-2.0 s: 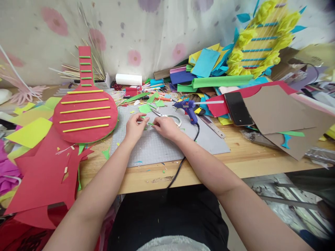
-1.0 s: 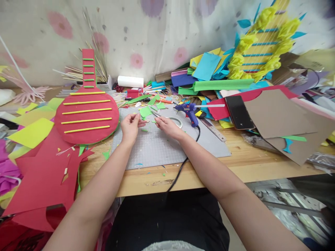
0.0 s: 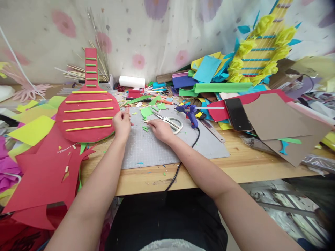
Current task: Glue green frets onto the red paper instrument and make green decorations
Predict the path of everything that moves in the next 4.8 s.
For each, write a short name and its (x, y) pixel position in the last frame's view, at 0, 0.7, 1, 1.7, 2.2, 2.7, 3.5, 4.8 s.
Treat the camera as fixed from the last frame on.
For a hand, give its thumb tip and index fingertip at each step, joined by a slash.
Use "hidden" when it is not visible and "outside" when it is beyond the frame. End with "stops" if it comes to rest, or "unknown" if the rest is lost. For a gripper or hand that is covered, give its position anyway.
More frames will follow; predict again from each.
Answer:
small green paper square: (147, 112) (147, 112) (147, 112) (142, 115) (138, 112) (145, 119) (139, 111) (143, 113)
left hand: (127, 107)/(128, 116) (129, 110)/(129, 109) (129, 109)/(133, 114) (140, 118)/(141, 114) (135, 115)/(134, 111) (143, 117)/(139, 106) (137, 114)/(135, 114) (147, 118)/(141, 114)
right hand: (150, 125)/(147, 125) (157, 122)/(157, 124) (157, 120)/(155, 119) (149, 120)/(148, 120) (152, 122)/(149, 121) (146, 119)/(148, 114) (153, 121)/(149, 119) (149, 119)/(153, 115)

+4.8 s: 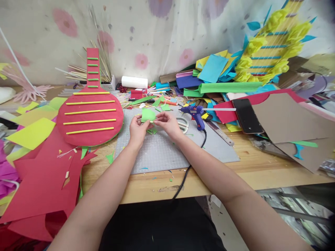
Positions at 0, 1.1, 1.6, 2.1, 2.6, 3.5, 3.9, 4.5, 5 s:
blue hot glue gun: (195, 113) (195, 113) (195, 113) (185, 110) (173, 119) (174, 119) (174, 118) (174, 120) (192, 109)
small green paper square: (148, 115) (153, 126) stops
short pale wooden stick: (152, 122) (152, 120) (143, 117) (147, 120) (149, 122) (150, 124) (150, 124) (149, 123) (145, 119)
left hand: (150, 120)/(144, 116) (153, 117)/(151, 118) (144, 114)/(142, 114) (148, 117)/(147, 118) (151, 119)/(151, 120) (152, 120)/(152, 121) (153, 120)/(152, 123) (152, 120)/(152, 121) (145, 115)/(147, 116)
right hand: (153, 121)/(157, 117) (151, 118)/(155, 117) (194, 123)/(205, 123) (178, 114)/(177, 120) (168, 124)/(173, 129) (168, 122)/(175, 130) (169, 121)/(176, 129) (167, 124)/(174, 130) (186, 110)/(187, 116)

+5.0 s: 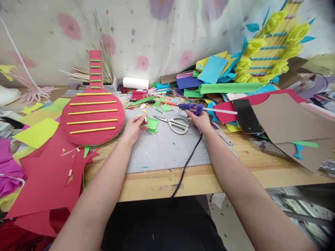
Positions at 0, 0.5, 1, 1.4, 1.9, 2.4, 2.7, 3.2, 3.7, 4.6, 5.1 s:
small green paper square: (152, 123) (152, 123) (152, 123) (152, 123) (152, 123) (153, 123) (151, 118) (149, 121) (152, 121) (147, 114) (150, 116)
short pale wooden stick: (146, 119) (147, 118) (148, 118) (149, 119) (159, 111) (156, 115) (155, 117) (156, 115) (157, 113) (152, 119) (155, 116)
left hand: (146, 115)/(148, 116) (148, 115)/(148, 115) (148, 116)/(150, 116) (148, 117)/(151, 116) (147, 117)/(146, 119) (147, 125)/(151, 124) (147, 123)/(150, 121) (151, 125)/(143, 110) (148, 124)/(146, 111) (148, 116)/(148, 116) (147, 120)/(147, 115)
right hand: (187, 110)/(188, 116) (188, 125)/(197, 121) (147, 124)/(148, 116) (148, 123)/(149, 117) (156, 116)/(158, 111) (155, 119)/(156, 116) (155, 121)/(156, 117) (152, 126)/(149, 121) (155, 118)/(157, 113) (147, 124)/(154, 117) (151, 120)/(156, 116)

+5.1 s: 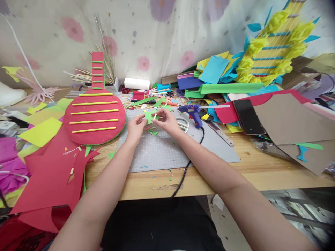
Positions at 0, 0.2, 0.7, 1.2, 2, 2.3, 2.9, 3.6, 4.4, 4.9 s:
small green paper square: (149, 116) (150, 118) (153, 123) (155, 123) (155, 123) (156, 124) (152, 115) stops
left hand: (148, 120)/(148, 115) (148, 121)/(148, 119) (151, 124)/(151, 122) (151, 125)/(152, 121) (152, 123)/(150, 119) (152, 123)/(148, 119) (150, 120)/(144, 117) (150, 121)/(139, 116) (151, 121)/(139, 117) (152, 120)/(142, 117)
right hand: (151, 121)/(157, 116) (153, 123)/(156, 118) (154, 128)/(153, 123) (155, 128)/(154, 124) (154, 127)/(153, 124) (154, 126)/(152, 124) (154, 120)/(157, 109) (152, 120)/(158, 112) (156, 118)/(160, 113) (154, 120)/(157, 114)

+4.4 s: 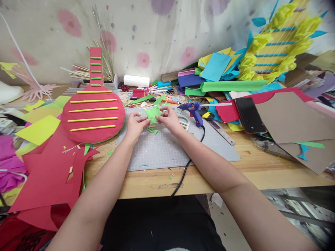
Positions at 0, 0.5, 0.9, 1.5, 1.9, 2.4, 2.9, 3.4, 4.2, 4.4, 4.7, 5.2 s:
left hand: (151, 119)/(139, 115) (152, 119)/(142, 115) (152, 119)/(142, 116) (153, 121)/(141, 117) (154, 121)/(152, 119) (154, 120)/(151, 119) (154, 119)/(153, 118) (151, 118)/(150, 119) (152, 119)/(149, 117) (150, 118)/(149, 116) (151, 118)/(148, 116) (151, 118)/(139, 117)
right hand: (155, 116)/(160, 111) (153, 119)/(157, 112) (152, 118)/(158, 111) (151, 120)/(157, 113) (152, 120)/(156, 114) (148, 124)/(153, 114) (151, 124)/(157, 114) (151, 120)/(157, 112) stops

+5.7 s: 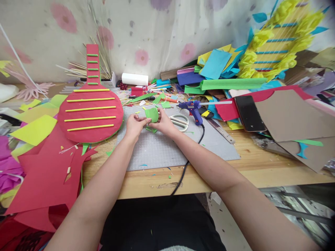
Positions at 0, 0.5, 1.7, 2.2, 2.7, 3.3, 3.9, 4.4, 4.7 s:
left hand: (151, 119)/(138, 117) (153, 118)/(151, 117) (143, 116)/(143, 115) (148, 117)/(147, 117) (149, 119)/(149, 119) (151, 121)/(151, 120) (145, 116)/(146, 116) (149, 118)/(150, 119) (152, 119)/(152, 120)
right hand: (146, 125)/(153, 112) (149, 122)/(156, 110) (179, 120)/(181, 115) (167, 132)/(175, 130) (169, 133)/(177, 132) (171, 133)/(177, 131) (170, 132)/(176, 129) stops

